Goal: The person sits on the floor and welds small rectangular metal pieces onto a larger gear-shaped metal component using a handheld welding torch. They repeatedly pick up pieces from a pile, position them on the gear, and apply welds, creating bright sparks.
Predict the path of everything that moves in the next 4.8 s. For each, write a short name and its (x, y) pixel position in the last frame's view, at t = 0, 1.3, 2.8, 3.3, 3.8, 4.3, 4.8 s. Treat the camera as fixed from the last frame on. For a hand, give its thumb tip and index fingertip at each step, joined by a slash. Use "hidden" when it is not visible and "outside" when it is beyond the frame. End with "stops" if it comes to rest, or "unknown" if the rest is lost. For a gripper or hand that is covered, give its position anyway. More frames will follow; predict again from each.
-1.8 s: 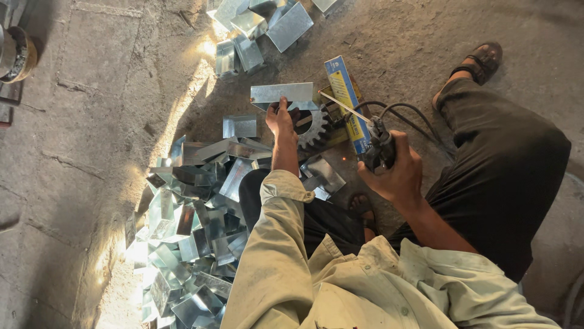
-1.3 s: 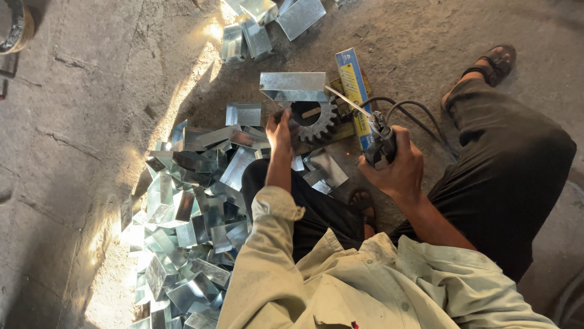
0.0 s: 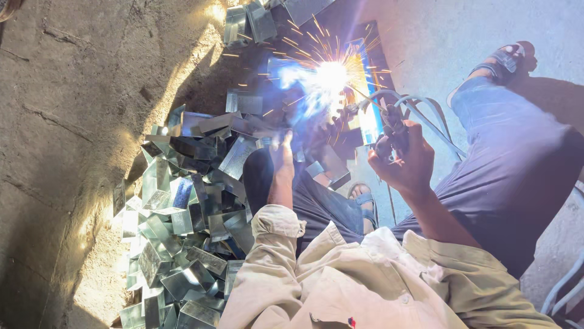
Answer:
welding electrode holder with rod: (392, 133) (415, 131) (406, 126) (405, 125) (415, 122) (418, 121) (411, 123)
folded shiny sheet-metal box: (299, 75) (308, 87) (318, 89) (318, 89) (318, 89) (324, 70) (296, 78)
left hand: (290, 132)/(291, 130) (311, 109)/(312, 95) (336, 155)/(340, 147) (338, 158)/(343, 154) (326, 134)/(324, 126) (317, 85)/(302, 68) (293, 79)/(289, 80)
right hand: (372, 149)/(394, 130) (388, 143)/(421, 123) (381, 141)/(413, 119) (381, 144)/(405, 127) (387, 136)/(417, 116) (389, 134)/(422, 114) (386, 137)/(417, 114)

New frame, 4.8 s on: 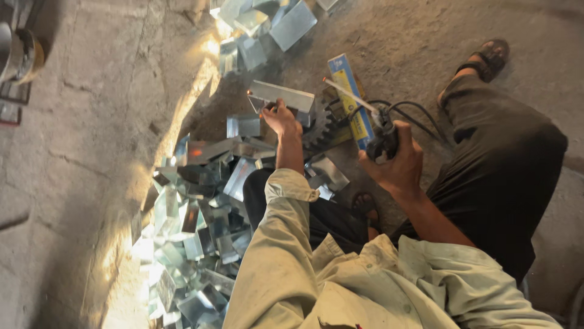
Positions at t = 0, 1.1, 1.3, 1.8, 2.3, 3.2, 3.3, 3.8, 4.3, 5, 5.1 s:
welding electrode holder with rod: (383, 137) (369, 145) (370, 145) (369, 144) (371, 143) (401, 136) (403, 136) (414, 134) (408, 129) (395, 137) (396, 136)
folded shiny sheet-metal box: (282, 100) (288, 98) (288, 98) (288, 98) (288, 98) (270, 27) hidden hidden hidden hidden hidden
folded shiny sheet-metal box: hidden hidden hidden hidden hidden hidden hidden hidden hidden (240, 232) (224, 226)
left hand: (281, 100)/(278, 101) (293, 142)/(291, 140) (293, 159)/(290, 158) (291, 158)/(287, 153) (292, 158)/(291, 156) (253, 37)/(257, 25) (234, 23)/(231, 1) (211, 224)/(202, 222) (242, 224)/(238, 228) (242, 229)/(230, 219) (215, 235)/(202, 220)
right hand: (361, 151)/(387, 128) (351, 161)/(373, 138) (352, 160)/(372, 138) (352, 159)/(373, 136) (354, 158)/(370, 139) (373, 151)/(402, 134) (374, 150)/(403, 134) (389, 146)/(414, 123) (380, 150)/(410, 115) (370, 152)/(393, 141) (371, 152)/(394, 140)

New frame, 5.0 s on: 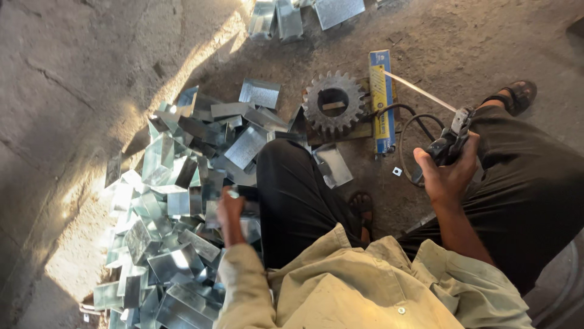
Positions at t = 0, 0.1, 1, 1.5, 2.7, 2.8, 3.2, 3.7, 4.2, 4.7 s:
welding electrode holder with rod: (450, 140) (452, 138) (452, 138) (422, 143) (418, 144) (417, 143) (416, 140) (436, 142) (436, 142) (427, 139)
folded shiny sheet-metal box: (241, 201) (229, 192) (331, 89) (331, 87) stops
left hand: (241, 199)/(230, 186) (215, 199)/(204, 181) (293, 102)/(298, 75) (301, 113)/(281, 88) (289, 127)/(273, 113) (289, 127)/(274, 113) (290, 127)/(276, 113) (294, 114)/(276, 98) (332, 92)/(319, 65) (338, 94)/(320, 66)
right hand: (417, 149)/(446, 143) (419, 149)/(448, 142) (420, 148)/(448, 139) (398, 157)/(428, 138) (395, 158)/(424, 138) (395, 158)/(423, 138) (395, 156)/(421, 141) (408, 153)/(442, 137) (408, 152)/(440, 136) (402, 151)/(435, 135)

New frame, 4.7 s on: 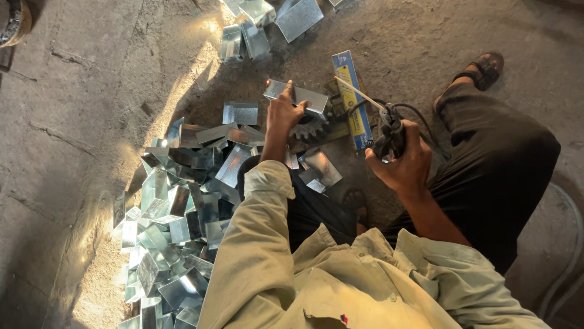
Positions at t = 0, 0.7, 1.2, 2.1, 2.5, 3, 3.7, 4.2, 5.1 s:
welding electrode holder with rod: (389, 133) (383, 135) (385, 134) (386, 133) (399, 128) (403, 128) (401, 131) (390, 133) (388, 133)
folded shiny sheet-metal box: (297, 98) (303, 96) (303, 96) (303, 96) (303, 96) (308, 95) (311, 101) (299, 88) (301, 85)
left hand: (309, 102)/(287, 79) (297, 128)/(284, 118) (290, 147)/(282, 141) (289, 146)/(282, 139) (296, 115)/(282, 85) (299, 105)/(305, 90) (289, 90)/(294, 90) (297, 98)/(297, 90) (299, 104)/(292, 85)
right hand: (368, 149)/(394, 129) (364, 150)/(390, 127) (366, 150)/(393, 127) (365, 151)/(390, 126) (377, 144)/(403, 124) (377, 142)/(406, 123) (376, 145)/(405, 126) (368, 151)/(394, 129) (366, 150)/(389, 132)

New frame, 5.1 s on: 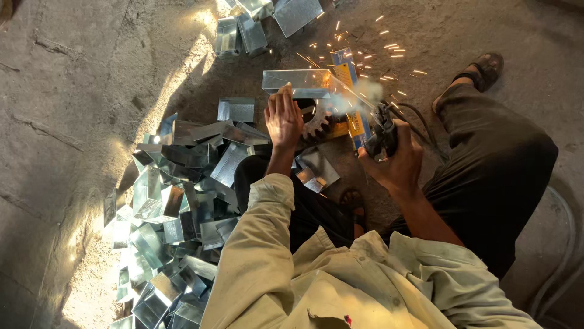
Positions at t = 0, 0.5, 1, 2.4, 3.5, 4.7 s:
left hand: (294, 102)/(286, 83) (282, 122)/(270, 104) (277, 116)/(265, 100) (302, 80)/(289, 76) (300, 151)/(294, 144) (302, 152)/(295, 144)

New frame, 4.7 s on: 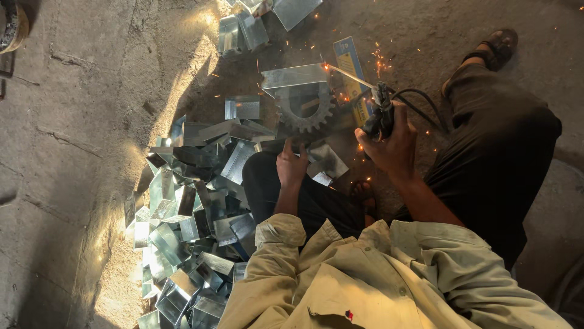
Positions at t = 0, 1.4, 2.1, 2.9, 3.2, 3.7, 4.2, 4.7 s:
welding electrode holder with rod: (381, 112) (390, 110) (384, 112) (394, 110) (395, 107) (399, 106) (406, 99) (397, 109)
folded shiny sheet-metal box: (294, 80) (294, 80) (294, 80) (294, 80) (294, 80) (294, 96) (291, 11) hidden
left hand: (302, 145)/(295, 138) (279, 108)/(277, 98) (286, 122)/(283, 112) (272, 114)/(265, 102) (293, 89)/(275, 63) (294, 105)/(293, 90) (301, 7)/(284, 5) outside/(398, 326)
right hand: (358, 131)/(380, 107) (365, 126)/(391, 108) (360, 129)/(384, 110) (368, 123)/(394, 108) (367, 120)/(393, 105) (371, 118)/(397, 106) (375, 108)/(403, 99) (371, 119)/(396, 108)

